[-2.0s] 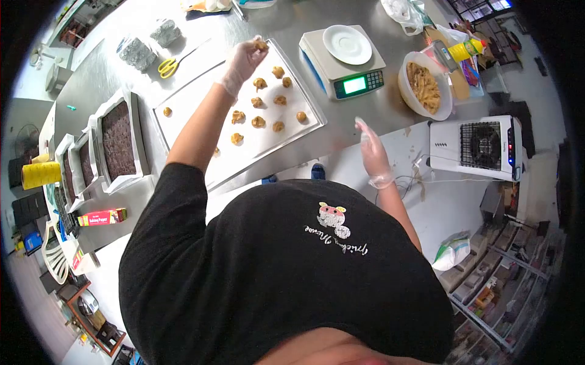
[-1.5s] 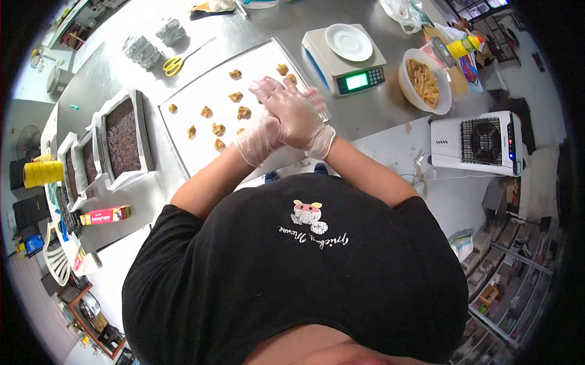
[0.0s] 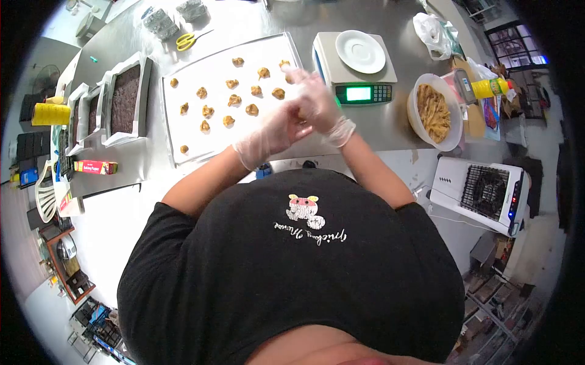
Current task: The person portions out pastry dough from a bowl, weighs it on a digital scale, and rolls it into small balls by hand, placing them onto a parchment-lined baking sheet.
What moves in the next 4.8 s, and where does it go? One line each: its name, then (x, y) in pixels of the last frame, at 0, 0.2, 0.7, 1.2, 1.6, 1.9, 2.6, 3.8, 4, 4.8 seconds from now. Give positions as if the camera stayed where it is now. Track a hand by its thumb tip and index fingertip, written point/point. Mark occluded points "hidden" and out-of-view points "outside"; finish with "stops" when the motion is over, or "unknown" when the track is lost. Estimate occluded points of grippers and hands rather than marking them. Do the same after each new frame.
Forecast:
cookie dough ball: hidden (290, 95) (280, 65) (272, 46) stops
left hand: (302, 107)/(312, 103) (284, 89)/(297, 89) (273, 47)/(276, 39) (273, 47)/(271, 34) (277, 45)/(280, 32) (277, 45)/(275, 32) (240, 59)/(239, 56) (239, 84)/(258, 84) (243, 89)/(264, 94) (248, 86)/(264, 88)
right hand: (298, 95)/(290, 75) (354, 94)/(347, 77) (353, 132)/(361, 115) (351, 133)/(359, 116) (351, 132)/(359, 116) (351, 133)/(358, 116) (351, 133)/(358, 116) (217, 109)/(220, 88) (222, 102)/(225, 86) (221, 106)/(231, 83)

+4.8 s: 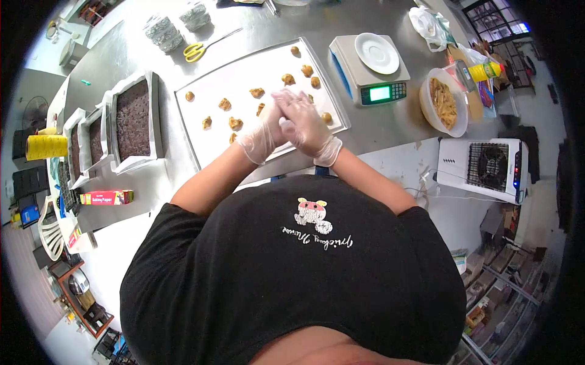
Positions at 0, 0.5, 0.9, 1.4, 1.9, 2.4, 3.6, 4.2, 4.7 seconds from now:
cookie dough ball: hidden (273, 69) (270, 60) (272, 58) (277, 55) stops
cookie dough ball: (288, 79) (288, 79) (288, 79) (288, 79) (288, 79) (292, 80) (331, 92) (282, 79) (291, 62)
left hand: (292, 94)/(310, 95) (274, 65)/(278, 72) (267, 48)/(270, 47) (268, 59)/(271, 47) (277, 53)/(281, 43) (296, 82)/(295, 78) (328, 92)/(338, 85) (289, 82)/(289, 79) (294, 58)/(298, 59)
right hand: (281, 116)/(282, 92) (380, 118)/(380, 99) (392, 141)/(394, 125) stops

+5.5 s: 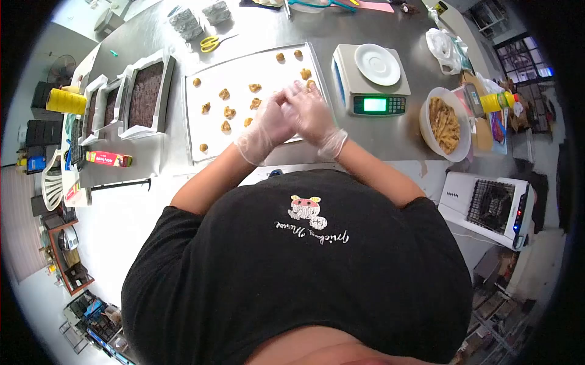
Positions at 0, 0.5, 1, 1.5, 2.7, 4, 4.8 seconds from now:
cookie dough ball: hidden hidden (274, 112) (251, 62) (261, 58) stops
left hand: (291, 92)/(309, 89) (285, 102)/(305, 100) (276, 105)/(285, 107) (249, 65)/(256, 53) (262, 61)/(266, 52) (260, 63)/(259, 55) (261, 85)/(263, 83)
right hand: (286, 108)/(282, 90) (276, 108)/(273, 95) (289, 93)/(288, 72) (348, 138)/(353, 124) (341, 139)/(348, 124) (358, 138)/(360, 126) (370, 132)/(370, 119)

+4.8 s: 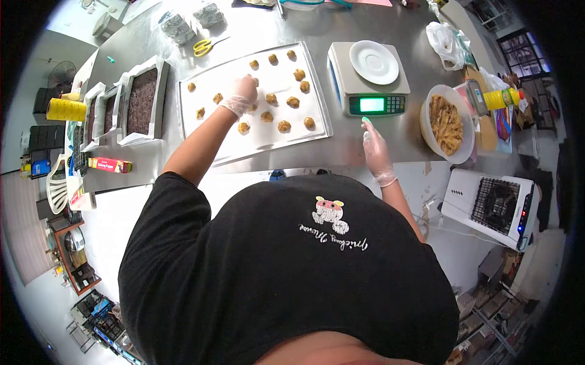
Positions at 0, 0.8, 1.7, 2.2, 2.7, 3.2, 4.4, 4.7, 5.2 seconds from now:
cookie dough ball: (253, 82) hidden hidden (257, 101) (237, 65) (239, 67) (239, 67) (239, 67) hidden
left hand: (253, 88)/(255, 87) (303, 102)/(325, 103) (248, 97)/(270, 96) (247, 94)/(261, 97) (240, 70)/(241, 56) (236, 76)/(226, 60) (217, 79)/(213, 73) (233, 73)/(232, 64) (254, 65)/(254, 58)
right hand: (365, 136)/(365, 121) (275, 127)/(263, 97) (239, 118)/(243, 100) (312, 91)/(307, 77) (338, 134)/(340, 122) (306, 102)/(310, 88) (268, 83)/(278, 72) (298, 83)/(306, 71) (339, 126)/(344, 113)

